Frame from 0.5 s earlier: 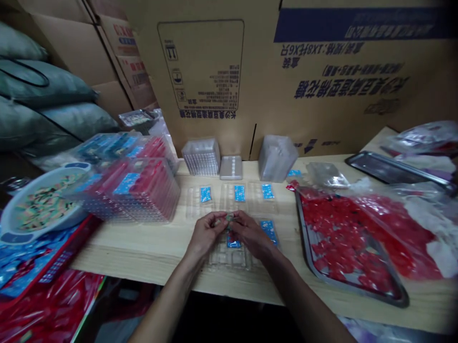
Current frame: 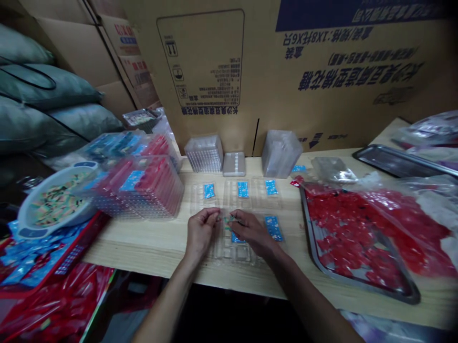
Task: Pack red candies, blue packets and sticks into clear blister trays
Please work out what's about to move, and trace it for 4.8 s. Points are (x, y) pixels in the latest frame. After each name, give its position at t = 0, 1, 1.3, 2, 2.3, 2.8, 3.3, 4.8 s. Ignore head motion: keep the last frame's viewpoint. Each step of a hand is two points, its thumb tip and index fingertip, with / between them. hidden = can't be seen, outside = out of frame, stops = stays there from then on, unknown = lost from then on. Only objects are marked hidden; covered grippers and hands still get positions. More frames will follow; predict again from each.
small green and clear sachet: (223, 220) (207, 218) (219, 219) (220, 222) (224, 219) (212, 205) (225, 217) (208, 201)
left hand: (220, 214)/(220, 212) (208, 214)/(208, 211) (219, 217)/(220, 214) (221, 222)/(220, 217) (219, 222)/(221, 217) (212, 208)/(214, 204) (225, 220)/(224, 211) (207, 203)/(208, 200)
right hand: (228, 222)/(228, 223) (225, 222)/(222, 220) (221, 220)/(224, 218) (223, 220)/(226, 221) (221, 223)/(222, 219) (243, 210)/(247, 212) (226, 214)/(232, 221) (240, 219)/(238, 222)

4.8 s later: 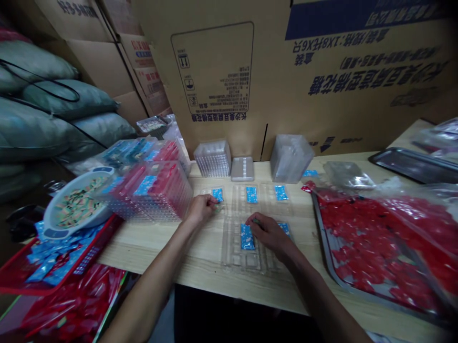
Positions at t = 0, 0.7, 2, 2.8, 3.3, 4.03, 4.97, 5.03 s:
small green and clear sachet: hidden (243, 220) (236, 218) (234, 224) (212, 232) (247, 220) (258, 210) (257, 212)
left hand: (215, 208)/(217, 204) (241, 220)/(242, 219) (235, 218)/(231, 219) (235, 222)/(234, 219) (215, 229)/(213, 228) (240, 213)/(241, 210) (254, 207)/(250, 204) (249, 204)/(245, 202)
right hand: (250, 224)/(248, 227) (243, 224)/(238, 214) (234, 221)/(232, 218) (236, 224)/(234, 227) (249, 235)/(249, 233) (248, 226)/(242, 216) (262, 215)/(266, 219) (265, 219)/(267, 222)

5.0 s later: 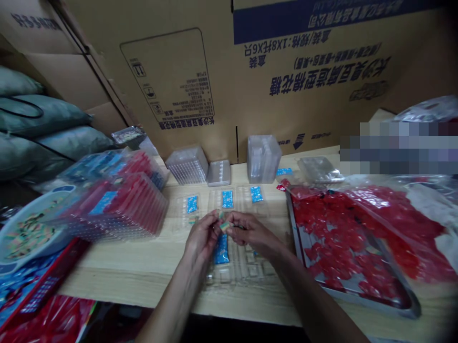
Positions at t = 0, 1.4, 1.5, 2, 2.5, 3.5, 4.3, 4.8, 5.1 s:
small green and clear sachet: (223, 222) (221, 218) (222, 210) (229, 214) (227, 213) hidden (235, 221) stops
left hand: (218, 213)/(215, 211) (221, 217)/(220, 212) (222, 211)/(223, 210) (227, 211)/(232, 214) (225, 213)/(229, 214) (238, 209)/(237, 205) (182, 215)/(188, 204) (29, 221)/(24, 220) outside
right hand: (225, 230)/(231, 232) (232, 219)/(236, 220) (240, 210)/(242, 210) (241, 210)/(242, 211) (246, 213)/(242, 210) (240, 216)/(236, 205) unknown

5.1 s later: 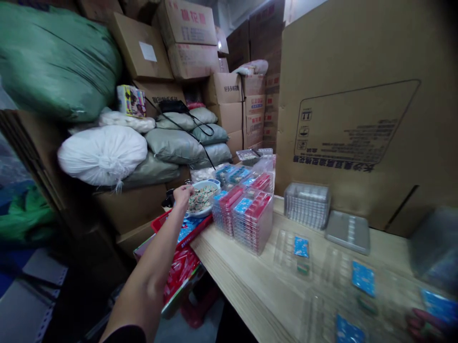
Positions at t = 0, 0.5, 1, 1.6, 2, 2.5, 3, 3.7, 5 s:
small green and clear sachet: (190, 189) (401, 294) (450, 317) (438, 312) (405, 281) (423, 300) (446, 313) (445, 322) (429, 313)
left hand: (197, 181)/(196, 182) (414, 294)/(401, 283) outside/(437, 302) (443, 311)/(426, 298) (402, 287)/(405, 271) (418, 300)/(417, 285) outside/(439, 302) outside/(431, 302) (429, 312)/(413, 290)

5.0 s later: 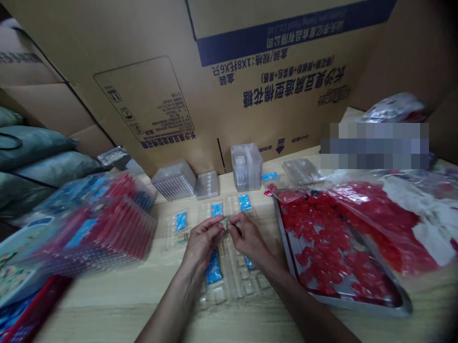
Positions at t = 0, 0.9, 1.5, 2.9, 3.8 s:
small green and clear sachet: (226, 224) (244, 211) (248, 216) hidden hidden
left hand: (224, 224)/(221, 216) (243, 214)/(247, 208) (246, 218)/(253, 218) unknown
right hand: (231, 226)/(229, 223) (283, 199)/(282, 190) (272, 201)/(271, 196) (261, 209)/(259, 204) (249, 213)/(251, 210)

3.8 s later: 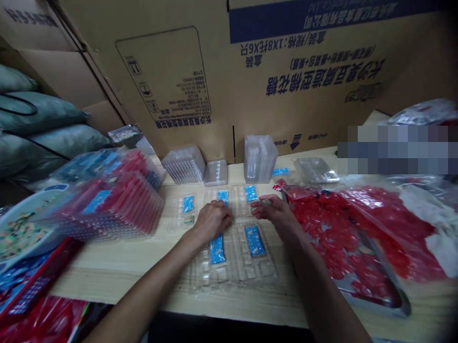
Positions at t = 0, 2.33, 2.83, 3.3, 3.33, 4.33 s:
small green and clear sachet: (266, 202) hidden (226, 244) (220, 242) (221, 240) (236, 237)
small green and clear sachet: hidden (34, 231) (104, 229) (178, 227) (184, 226) (231, 237)
left hand: (228, 217)/(227, 220) (46, 229)/(43, 226) unknown

